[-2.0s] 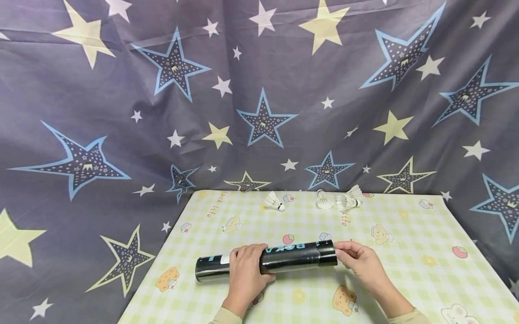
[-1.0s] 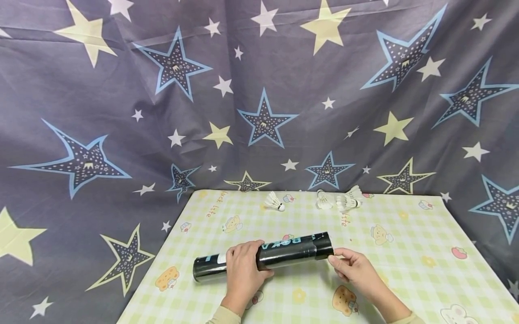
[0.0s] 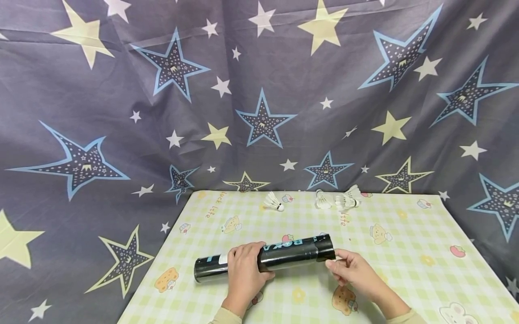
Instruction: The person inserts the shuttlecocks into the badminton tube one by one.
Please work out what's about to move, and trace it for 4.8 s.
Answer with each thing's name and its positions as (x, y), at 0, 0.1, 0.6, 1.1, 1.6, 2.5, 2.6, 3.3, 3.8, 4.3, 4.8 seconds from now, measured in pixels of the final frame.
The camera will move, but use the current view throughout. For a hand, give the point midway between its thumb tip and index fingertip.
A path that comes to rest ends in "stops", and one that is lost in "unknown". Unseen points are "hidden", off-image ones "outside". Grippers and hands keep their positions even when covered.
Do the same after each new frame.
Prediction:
white shuttlecock: (342, 203) (342, 203) (342, 203) (341, 205) (347, 207) (341, 228) (338, 231) hidden hidden hidden hidden
right hand: (318, 260) (322, 255) (345, 220) (335, 208) (352, 211) (343, 229) (340, 232) (319, 249) (313, 258) (314, 261) (337, 233)

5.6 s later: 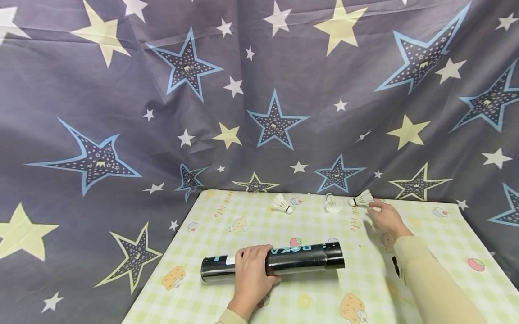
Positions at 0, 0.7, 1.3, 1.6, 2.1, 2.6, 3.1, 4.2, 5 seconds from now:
white shuttlecock: (362, 199) (357, 205) (361, 244) (353, 260) (348, 257) hidden hidden hidden hidden
right hand: (361, 205) (353, 206) (360, 238) (353, 256) (342, 255) (339, 251) (329, 263) (324, 272) (351, 232)

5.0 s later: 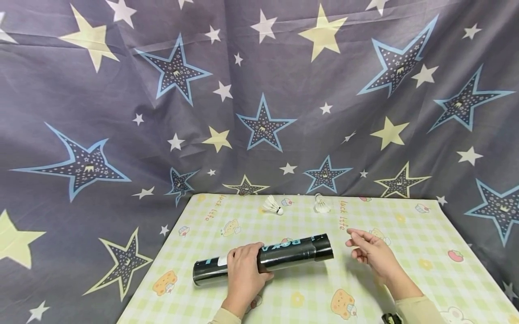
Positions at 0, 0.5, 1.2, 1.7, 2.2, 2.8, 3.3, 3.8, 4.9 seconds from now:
white shuttlecock: (322, 204) (322, 204) (320, 203) (319, 204) (327, 206) (327, 203) (348, 230) (349, 237) hidden
right hand: (339, 230) (327, 206) (318, 199) (316, 199) (325, 198) (326, 201) (349, 230) (348, 238) (319, 261)

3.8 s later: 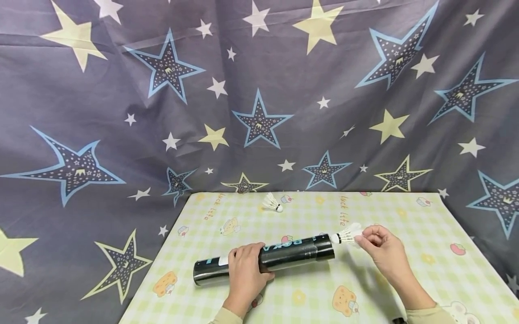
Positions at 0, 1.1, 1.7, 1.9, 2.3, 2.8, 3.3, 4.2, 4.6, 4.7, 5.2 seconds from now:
black badminton tube: (264, 259) (269, 259) (269, 260) (269, 261) (258, 259) (235, 254) (220, 254) (229, 256) (229, 256) (232, 255) (260, 256)
white shuttlecock: (272, 202) (272, 202) (272, 202) (272, 202) (272, 202) (272, 202) (272, 202) (297, 203) (297, 208) (302, 211) (339, 235)
right hand: (348, 236) (318, 260) (318, 265) (318, 263) (324, 243) (289, 216) (274, 217) (297, 209) (296, 212) (301, 211) (339, 235)

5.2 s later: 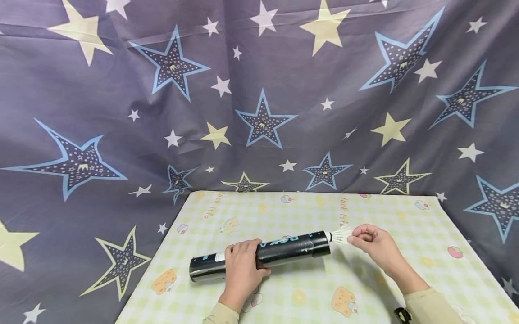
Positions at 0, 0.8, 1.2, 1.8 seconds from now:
black badminton tube: (260, 256) (277, 253) (279, 253) hidden
left hand: (260, 254) (274, 252) (278, 251) unknown
right hand: (340, 236) (325, 252) (326, 259) unknown

